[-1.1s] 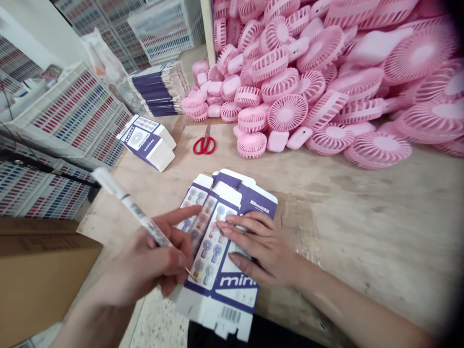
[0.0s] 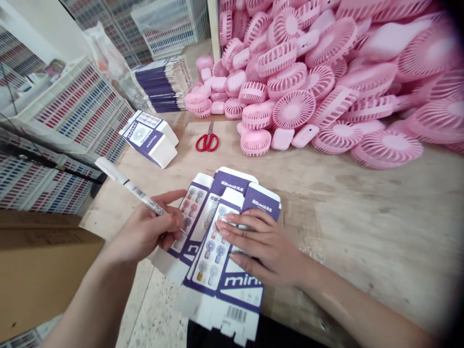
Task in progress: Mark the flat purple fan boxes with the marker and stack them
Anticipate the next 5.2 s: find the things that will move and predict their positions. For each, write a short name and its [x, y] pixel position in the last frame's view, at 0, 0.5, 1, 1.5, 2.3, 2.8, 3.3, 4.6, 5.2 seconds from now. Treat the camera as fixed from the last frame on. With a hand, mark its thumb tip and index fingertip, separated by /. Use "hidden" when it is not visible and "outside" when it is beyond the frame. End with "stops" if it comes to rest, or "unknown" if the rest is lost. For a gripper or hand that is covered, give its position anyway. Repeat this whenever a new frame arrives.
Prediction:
white marker pen: [136, 191] [135, 225] [146, 230] [103, 245] [161, 230] [110, 241] [122, 210] [113, 229] [130, 208]
stack of flat purple fan boxes: [232, 259] [232, 262] [235, 266] [234, 267] [240, 269] stops
left hand: [180, 221]/[186, 194] [194, 255]/[193, 203] [195, 264]/[202, 213] [175, 219]/[175, 222] [190, 271]/[210, 221] [178, 218]/[176, 221] [165, 240]/[180, 204] [177, 216]/[176, 222] [164, 231]/[178, 203]
right hand: [233, 256]/[218, 235] [235, 259]/[220, 238] [236, 260]/[221, 242] [235, 258]/[219, 243] [237, 254]/[223, 242] [237, 257]/[221, 244] [236, 254]/[223, 243] [239, 250]/[224, 243] [242, 250]/[224, 243]

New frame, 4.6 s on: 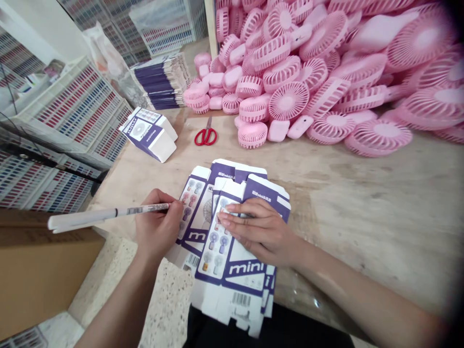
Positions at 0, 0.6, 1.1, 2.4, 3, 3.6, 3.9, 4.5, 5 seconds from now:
white marker pen: [116, 213] [132, 191] [114, 213] [112, 213] [144, 186] [140, 189] [168, 209] [121, 211] [140, 191]
left hand: [177, 204]/[176, 209] [164, 212]/[178, 190] [175, 199]/[171, 206] [174, 201]/[171, 207] [181, 210]/[182, 190] [173, 213]/[182, 188] [194, 240]/[205, 204] [178, 204]/[176, 208] [177, 217]/[182, 188]

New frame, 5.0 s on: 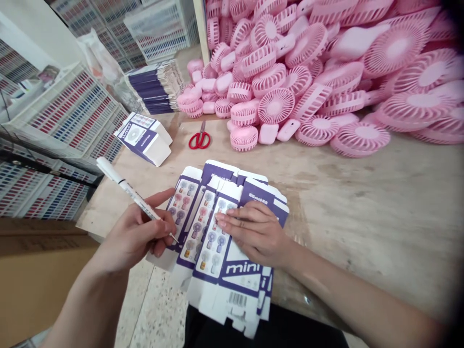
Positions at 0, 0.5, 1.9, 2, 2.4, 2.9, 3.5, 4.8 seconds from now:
white marker pen: [135, 196] [152, 206] [117, 203] [112, 213] [110, 214] [164, 210] [109, 214] [148, 192]
left hand: [171, 221]/[176, 192] [174, 236]/[193, 206] [178, 214]/[178, 208] [169, 206]/[166, 210] [168, 206]/[166, 210] [184, 242]/[200, 209] [168, 206]/[167, 209] [177, 218]/[184, 197]

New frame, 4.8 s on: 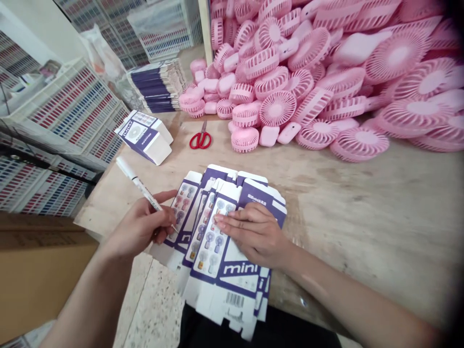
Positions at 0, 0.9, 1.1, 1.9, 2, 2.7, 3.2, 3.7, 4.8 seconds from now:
white marker pen: [145, 191] [110, 208] [112, 211] [127, 196] [110, 207] [136, 190] [114, 210] [147, 191] [117, 207]
left hand: [174, 218]/[181, 198] [170, 205]/[168, 208] [169, 207]/[168, 210] [175, 214]/[177, 206] [167, 206]/[164, 209] [166, 218]/[176, 192] [170, 207]/[169, 209] [175, 214]/[179, 194] [169, 208]/[168, 211]

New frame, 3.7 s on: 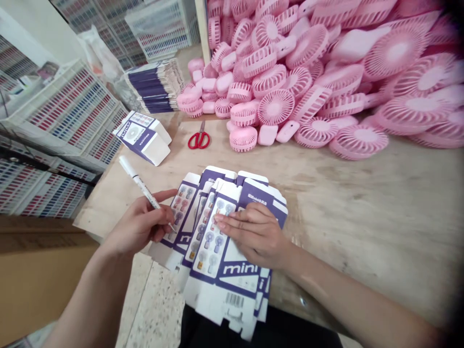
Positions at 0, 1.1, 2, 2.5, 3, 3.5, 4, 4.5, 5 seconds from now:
white marker pen: [145, 191] [116, 208] [108, 203] [106, 209] [140, 193] [111, 207] [133, 190] [114, 200] [110, 202]
left hand: [174, 214]/[178, 194] [168, 208]/[167, 211] [170, 206]/[169, 206] [164, 206]/[163, 207] [162, 216]/[172, 190] [164, 206]/[162, 209] [169, 209]/[170, 194] [169, 208]/[168, 207] [165, 205]/[164, 203]

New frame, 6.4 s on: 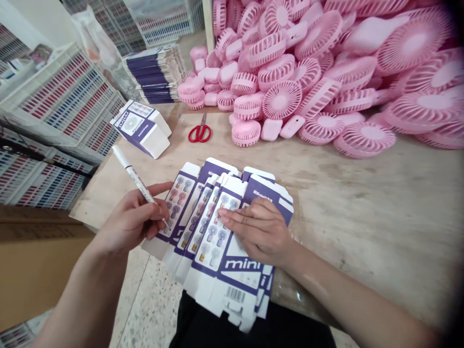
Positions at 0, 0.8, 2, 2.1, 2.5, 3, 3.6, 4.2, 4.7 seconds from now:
white marker pen: [139, 184] [116, 191] [152, 190] [116, 190] [116, 204] [136, 187] [112, 208] [135, 188] [115, 206]
left hand: [167, 207]/[174, 185] [169, 199]/[169, 192] [181, 211]/[188, 197] [169, 200]/[167, 199] [168, 206]/[169, 209] [164, 212]/[171, 190] [167, 206]/[167, 208] [163, 212]/[172, 190] [168, 207]/[168, 208]

